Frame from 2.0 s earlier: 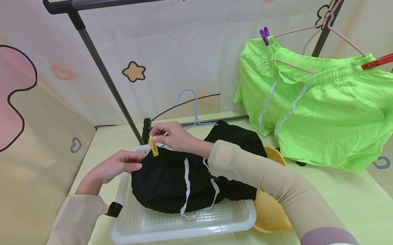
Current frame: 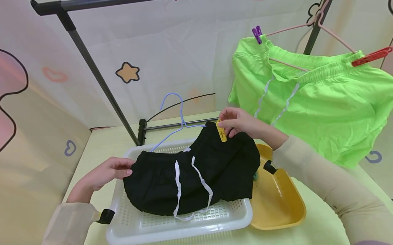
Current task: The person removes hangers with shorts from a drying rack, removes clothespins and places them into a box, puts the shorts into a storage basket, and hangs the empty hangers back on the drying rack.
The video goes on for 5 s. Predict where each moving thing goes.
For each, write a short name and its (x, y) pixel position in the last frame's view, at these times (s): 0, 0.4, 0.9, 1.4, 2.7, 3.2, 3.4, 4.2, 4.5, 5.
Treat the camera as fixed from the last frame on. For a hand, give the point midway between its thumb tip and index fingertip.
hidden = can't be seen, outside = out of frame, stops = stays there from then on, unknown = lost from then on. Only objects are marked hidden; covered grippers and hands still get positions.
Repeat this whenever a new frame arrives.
yellow clothespin: (222, 131) (234, 143) (249, 158) (261, 166) (267, 182) stops
right hand: (220, 123) (230, 135) (244, 149) (253, 159) (258, 172) (257, 176) (257, 177) (258, 174) (260, 162) (251, 142)

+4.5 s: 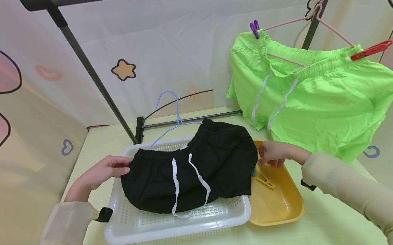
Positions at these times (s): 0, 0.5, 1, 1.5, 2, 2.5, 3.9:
right hand: (258, 159) (249, 139) (236, 122) (224, 116) (215, 117) (212, 121) (214, 128)

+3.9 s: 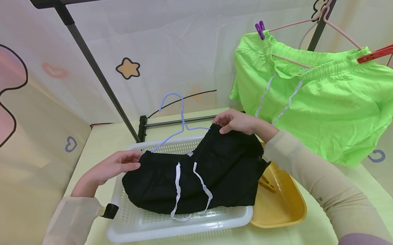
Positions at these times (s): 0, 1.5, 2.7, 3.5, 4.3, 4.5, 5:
black shorts with white drawstring: (194, 175) (195, 175) (193, 169) (190, 162) (185, 159) (182, 157) (172, 151)
blue wire hanger: (185, 135) (180, 142) (168, 135) (154, 127) (146, 125) (142, 122) (124, 114)
left hand: (148, 157) (174, 145) (158, 135) (143, 128) (134, 128) (130, 126) (113, 120)
right hand: (217, 129) (214, 134) (217, 131) (231, 115) (234, 108) (233, 106) (224, 95)

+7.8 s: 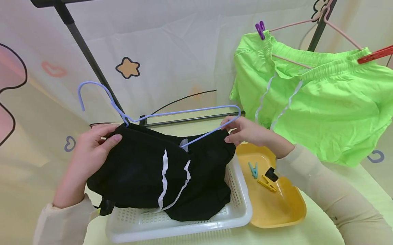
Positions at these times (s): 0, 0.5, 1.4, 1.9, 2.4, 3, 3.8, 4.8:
black shorts with white drawstring: (161, 171) (168, 175) (173, 178) (171, 180) (171, 181) (171, 183) stops
blue wire hanger: (141, 127) (163, 131) (176, 142) (177, 145) (179, 148) (188, 151) (213, 136) (219, 96)
left hand: (129, 130) (149, 130) (165, 139) (168, 142) (169, 144) (168, 147) (153, 148) (144, 155)
right hand: (224, 134) (225, 147) (226, 138) (224, 136) (224, 147) (236, 146) (264, 133) (262, 111)

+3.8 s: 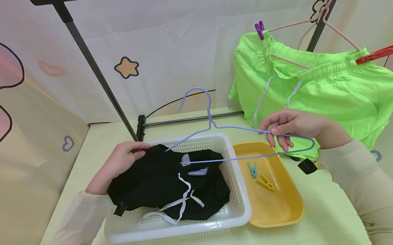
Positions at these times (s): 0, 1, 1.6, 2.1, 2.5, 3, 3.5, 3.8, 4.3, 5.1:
black shorts with white drawstring: (170, 182) (167, 184) (167, 185) (167, 185) (167, 186) (168, 186) (171, 186) (176, 186) stops
blue wire hanger: (213, 136) (219, 96) (211, 67) (206, 44) (203, 42) (203, 50) stops
left hand: (153, 148) (143, 155) (138, 157) (125, 153) (121, 157) (121, 161) (133, 161) (148, 166) (160, 174) (157, 172)
right hand: (264, 133) (262, 111) (246, 93) (239, 75) (233, 71) (232, 75) (239, 77) (247, 79) (260, 76) (293, 50)

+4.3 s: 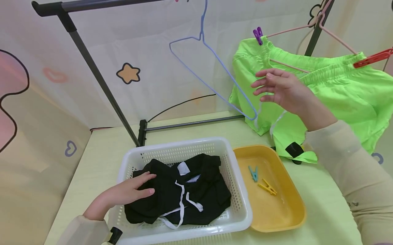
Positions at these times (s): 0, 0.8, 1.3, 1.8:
left hand: (160, 178) (158, 176) (151, 168) (145, 166)
right hand: (259, 81) (291, 55) (321, 35) (337, 19)

